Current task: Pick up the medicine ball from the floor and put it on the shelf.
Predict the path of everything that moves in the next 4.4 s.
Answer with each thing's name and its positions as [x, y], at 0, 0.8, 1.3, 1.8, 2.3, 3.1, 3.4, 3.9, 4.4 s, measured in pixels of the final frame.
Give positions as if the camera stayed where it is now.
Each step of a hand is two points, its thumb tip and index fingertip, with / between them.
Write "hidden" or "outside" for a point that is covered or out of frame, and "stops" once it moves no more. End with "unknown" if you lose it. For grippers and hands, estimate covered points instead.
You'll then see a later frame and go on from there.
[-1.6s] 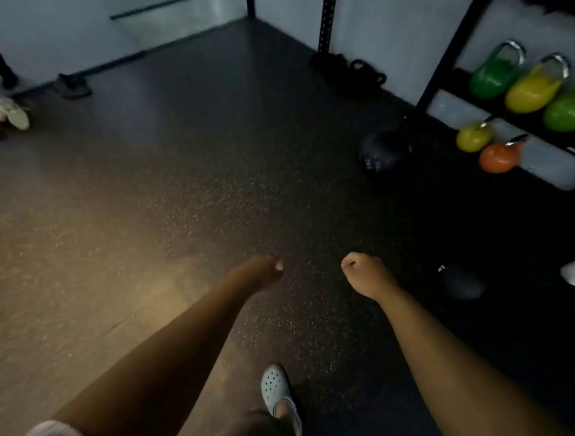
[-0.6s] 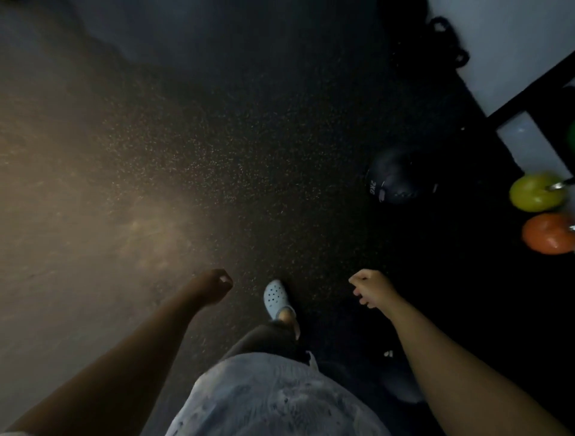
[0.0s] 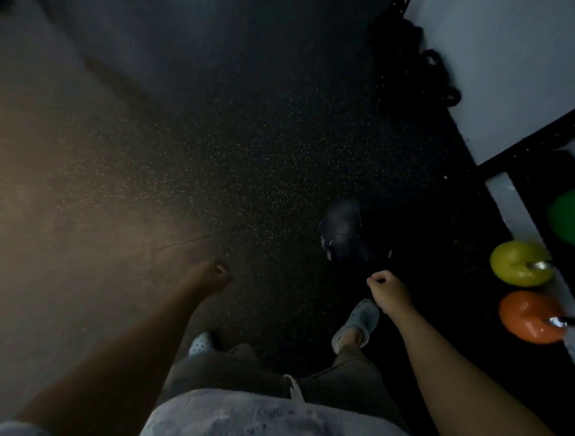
small black stitched medicine ball: [356, 232] [357, 229] [423, 206] outside hidden hidden hidden hidden hidden
left hand: [232, 277]/[229, 271] [327, 210]/[325, 225] [397, 162]/[374, 182] outside unknown
right hand: [370, 279]/[371, 280] [388, 212]/[383, 220] [485, 193]/[465, 205] unknown

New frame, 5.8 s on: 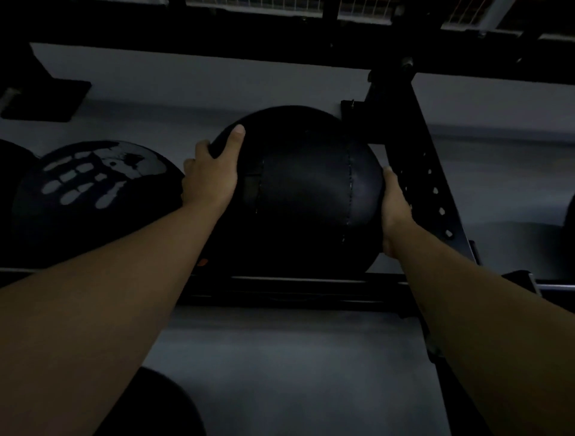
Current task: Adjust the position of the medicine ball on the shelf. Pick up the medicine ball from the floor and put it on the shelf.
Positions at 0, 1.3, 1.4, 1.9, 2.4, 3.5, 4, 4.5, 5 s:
large black medicine ball: [295, 193] [400, 115] [433, 143] outside outside outside stops
left hand: [236, 122]/[212, 140] outside/[208, 2] outside/[199, 8] unknown
right hand: [379, 165]/[352, 183] outside/[529, 121] outside outside outside/[498, 403] unknown

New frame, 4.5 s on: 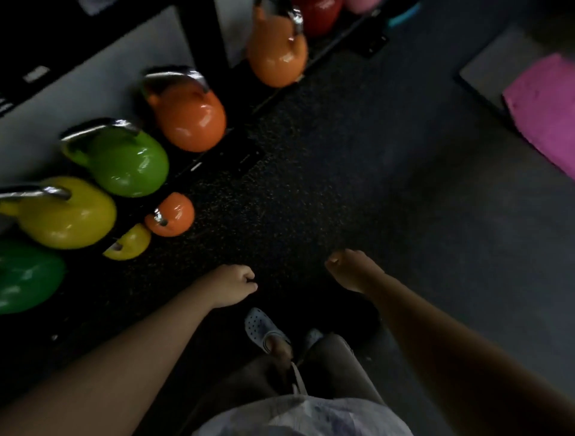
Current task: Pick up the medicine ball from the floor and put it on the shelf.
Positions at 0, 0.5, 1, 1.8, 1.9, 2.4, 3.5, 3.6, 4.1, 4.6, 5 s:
black 6 kg slam ball: [346, 316] [346, 316] [346, 316] [380, 323] [396, 309] outside hidden hidden hidden hidden hidden
left hand: [261, 286]/[257, 277] [402, 341]/[393, 329] [376, 313]/[371, 317] [390, 299]/[392, 315] [404, 290]/[407, 305] outside unknown
right hand: [332, 263]/[332, 266] [475, 393]/[465, 390] [407, 343]/[403, 346] [438, 336]/[419, 331] [464, 327]/[441, 322] outside unknown

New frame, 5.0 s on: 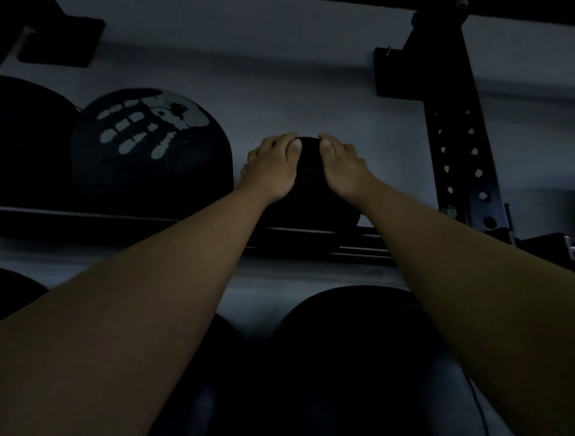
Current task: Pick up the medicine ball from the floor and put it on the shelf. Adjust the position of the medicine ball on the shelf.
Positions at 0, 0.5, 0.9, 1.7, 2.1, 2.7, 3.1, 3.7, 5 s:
large black medicine ball: [373, 369] [373, 369] [387, 427] [384, 424] outside [387, 429] [392, 426] [372, 430] [386, 433]
left hand: [296, 140]/[295, 133] [312, 223]/[301, 174] [399, 357]/[332, 319] [420, 376]/[316, 323] [453, 429]/[329, 337] [418, 315]/[341, 300] [407, 333]/[338, 318] [384, 388]/[290, 420] [348, 356]/[286, 350]
right hand: [326, 141]/[323, 134] [355, 204]/[353, 184] [465, 367]/[445, 320] [457, 353]/[461, 322] [487, 403]/[492, 340] outside/[478, 335] outside/[451, 325] [383, 286]/[376, 289] [454, 353]/[441, 312]

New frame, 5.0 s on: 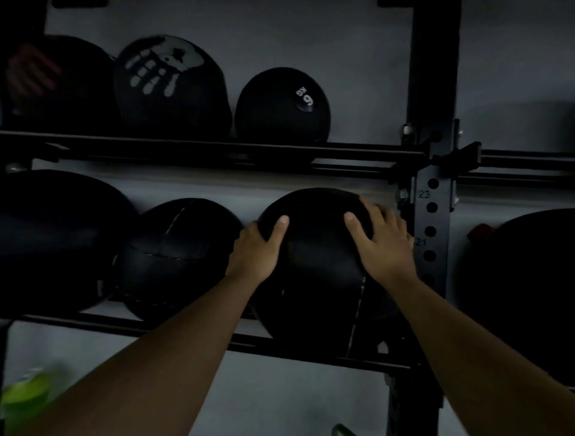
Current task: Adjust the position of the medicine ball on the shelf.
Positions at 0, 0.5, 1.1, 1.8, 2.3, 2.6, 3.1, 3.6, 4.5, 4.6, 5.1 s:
left hand: [286, 215]/[263, 222] [168, 207]/[150, 200] [163, 214]/[158, 210] [158, 224]/[166, 211] [168, 226]/[161, 216] [153, 215]/[164, 202] [157, 211]/[169, 203] [153, 210]/[161, 200] outside outside outside
right hand: [351, 216]/[363, 199] [235, 215]/[249, 205] [181, 200]/[214, 206] [185, 200]/[219, 206] [179, 195]/[202, 204] [185, 206]/[220, 203] [191, 206]/[216, 209] [181, 211]/[190, 202] outside/[45, 175] outside/[50, 174] [5, 189]/[55, 176]

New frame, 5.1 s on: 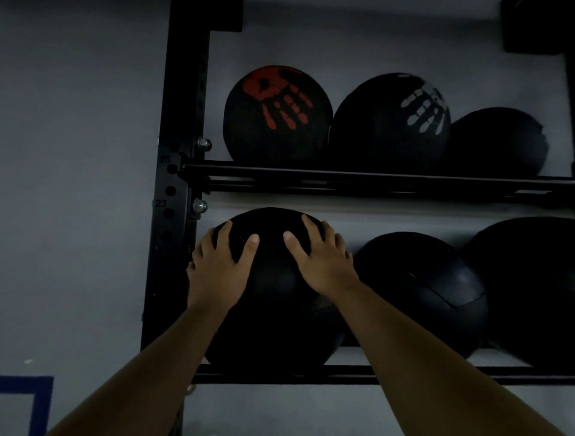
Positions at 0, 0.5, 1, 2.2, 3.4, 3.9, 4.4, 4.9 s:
left hand: [254, 237]/[230, 220] [325, 246]/[311, 235] [517, 235]/[498, 235] [519, 118]/[503, 104] [507, 119]/[497, 106] [401, 91]/[384, 71] [397, 102]/[382, 82] [363, 98]/[354, 85]
right hand: [287, 234]/[304, 215] [383, 247]/[378, 234] outside/[570, 234] [537, 112]/[517, 121] [514, 107]/[495, 108] [427, 88]/[416, 81] [416, 98]/[414, 76] [397, 95]/[397, 81]

